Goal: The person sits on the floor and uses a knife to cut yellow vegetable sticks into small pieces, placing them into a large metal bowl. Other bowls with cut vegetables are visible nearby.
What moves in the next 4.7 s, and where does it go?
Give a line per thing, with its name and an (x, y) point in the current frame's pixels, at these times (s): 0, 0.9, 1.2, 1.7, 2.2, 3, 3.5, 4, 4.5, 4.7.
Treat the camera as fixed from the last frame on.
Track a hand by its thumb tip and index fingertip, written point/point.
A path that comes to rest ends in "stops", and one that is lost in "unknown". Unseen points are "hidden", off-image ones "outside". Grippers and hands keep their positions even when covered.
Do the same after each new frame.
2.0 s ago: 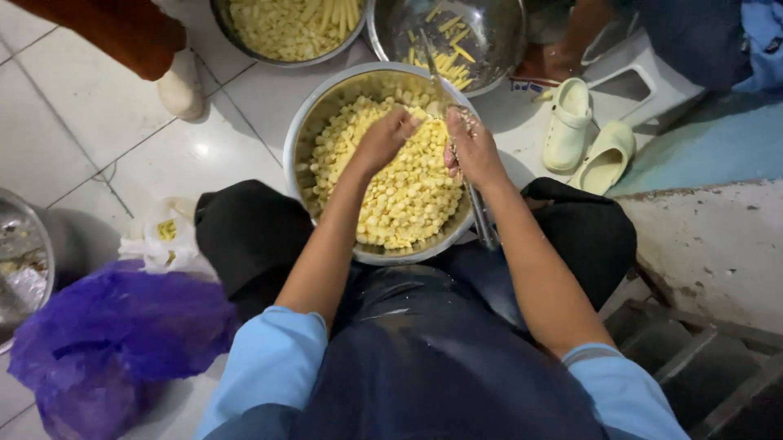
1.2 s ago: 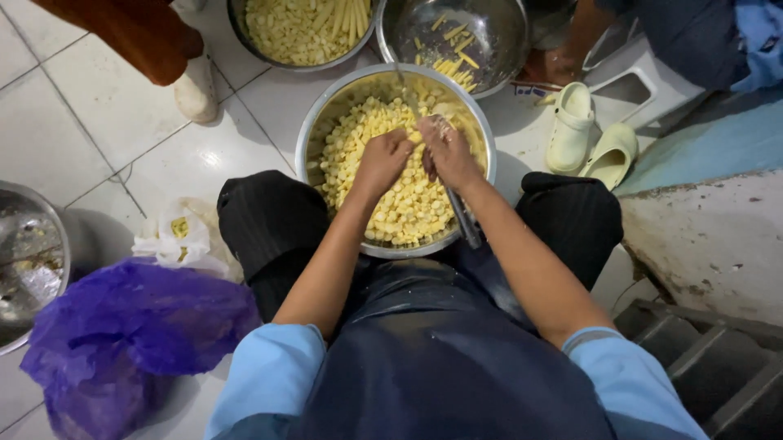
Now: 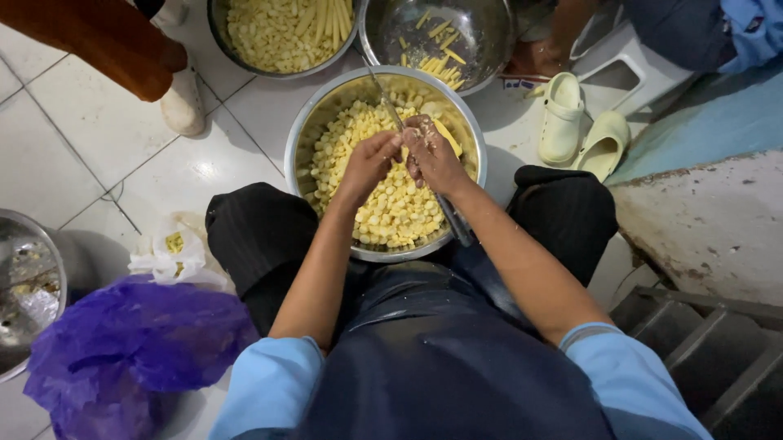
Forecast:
large kitchen knife: (417, 155) (417, 152) (412, 151) (420, 153) (425, 147) (421, 150) (423, 148) (437, 145) (438, 145) (425, 147)
left hand: (397, 139)/(406, 139) (399, 140)/(408, 138) (394, 134)/(408, 139) (395, 148)/(392, 119) (411, 153)/(411, 160) (408, 152)/(410, 155) (407, 149)/(408, 163) (366, 157)/(372, 138) (391, 141)/(390, 139) (403, 143)/(404, 146)
right hand: (408, 132)/(402, 132) (415, 132)/(399, 135) (414, 134)/(398, 129) (410, 129)/(396, 133) (416, 125)/(406, 135) (417, 124)/(415, 159) (423, 127)/(413, 150) (438, 113)/(420, 125) (435, 111)/(417, 126) (414, 124)/(406, 133)

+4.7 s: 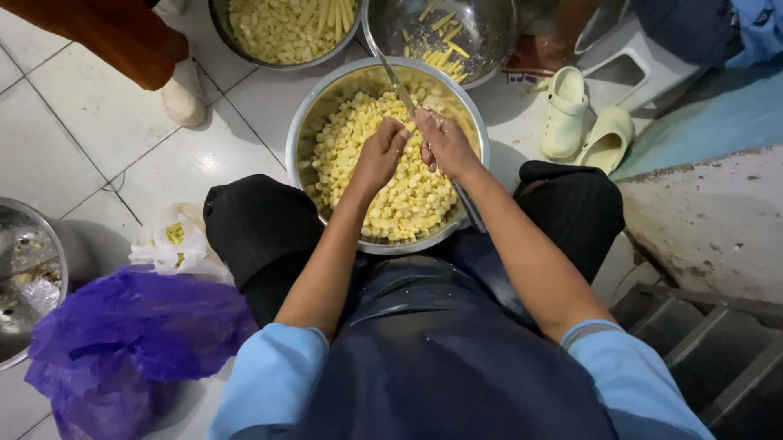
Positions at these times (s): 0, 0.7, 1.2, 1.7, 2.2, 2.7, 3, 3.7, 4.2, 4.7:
large kitchen knife: (427, 136) (436, 130) (431, 132) (430, 130) (431, 131) (434, 130) (431, 132) (425, 141) (475, 123) (496, 106)
left hand: (405, 132)/(406, 135) (406, 137)/(409, 141) (399, 130)/(404, 135) (407, 136)/(409, 140) (403, 136)/(407, 148) (404, 136)/(411, 147) (406, 136)/(410, 149) (410, 134)/(411, 149) (423, 223)/(427, 175) (409, 133)/(401, 112)
right hand: (417, 112)/(409, 122) (431, 102)/(423, 127) (424, 104)/(414, 126) (426, 108)/(418, 118) (431, 108)/(416, 125) (434, 102)/(417, 119) (432, 105)/(412, 124) (421, 120)/(412, 141) (484, 88)/(453, 112) (517, 80)/(470, 102)

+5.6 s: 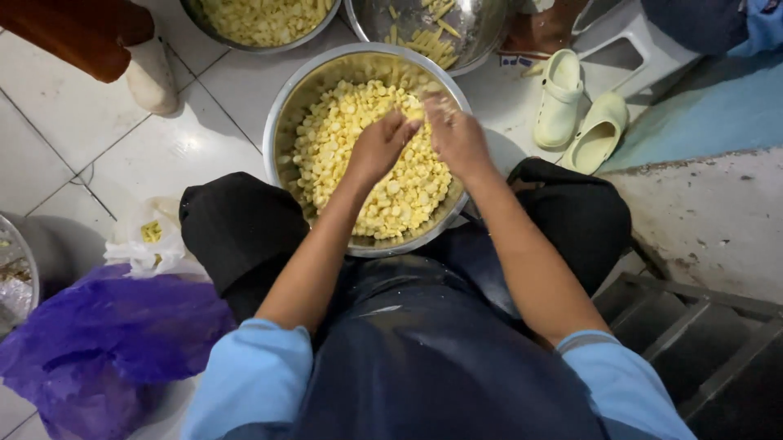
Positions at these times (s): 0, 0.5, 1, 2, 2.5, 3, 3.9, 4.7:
large kitchen knife: (443, 128) (415, 143) (412, 129) (403, 136) (401, 150) (402, 140) stops
baby corn stick: (412, 116) (391, 126) (403, 129) (393, 123) (383, 123) (389, 120) (396, 121) (390, 119)
left hand: (417, 127)/(410, 139) (393, 132)/(390, 149) (410, 134)/(405, 148) (397, 136)/(403, 138) (381, 131)/(393, 130) (382, 121)/(396, 113) (400, 124)/(408, 114) (383, 117)/(396, 110)
right hand: (425, 102)/(425, 148) (398, 126)/(390, 133) (406, 110)/(401, 142) (393, 119)/(393, 126) (388, 123)/(384, 117) (397, 121)/(389, 114) (405, 123)/(388, 123) (404, 108)/(382, 119)

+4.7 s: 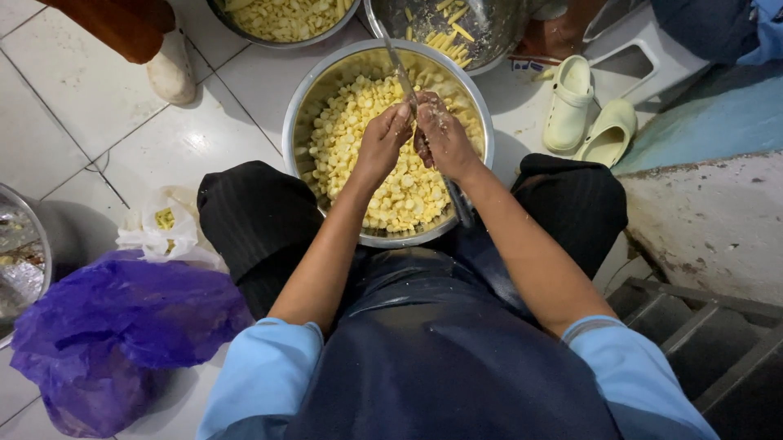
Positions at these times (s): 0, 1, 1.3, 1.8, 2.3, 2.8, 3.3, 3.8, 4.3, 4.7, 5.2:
large kitchen knife: (422, 127) (423, 127) (425, 126) (424, 126) (424, 129) (426, 127) (427, 128) (426, 128) (451, 111) (363, 136) (341, 126)
left hand: (404, 107)/(415, 101) (410, 109)/(418, 99) (407, 109)/(417, 106) (413, 109)/(424, 115) (404, 111)/(413, 102) (417, 114)/(427, 106) (409, 110)/(420, 120) (412, 115)/(424, 127) (455, 207)/(446, 183) (387, 212)/(379, 189) (352, 220)/(336, 209)
right hand: (426, 97)/(403, 109) (427, 108)/(410, 104) (424, 108)/(407, 128) (421, 111)/(405, 110) (422, 110)/(412, 96) (418, 113)/(412, 92) (435, 103)/(401, 103) (442, 98)/(410, 107) (476, 78)/(428, 86) (425, 115)/(414, 99) (423, 165)/(425, 148)

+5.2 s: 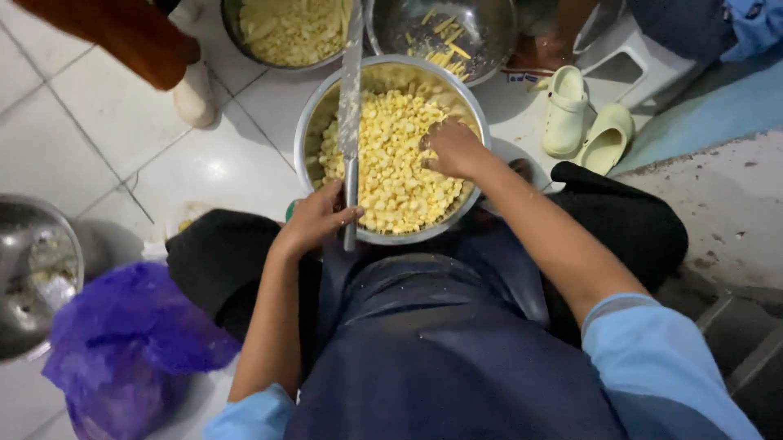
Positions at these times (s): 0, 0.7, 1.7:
large kitchen knife: (350, 126) (352, 140) (322, 169)
handful of baby corn strips: (447, 62) (447, 62) (468, 29)
left hand: (362, 211)/(347, 203) (386, 177)/(384, 173) (366, 201)/(361, 202)
right hand: (426, 165)/(428, 150) (527, 53)/(521, 29) (466, 91)/(457, 62)

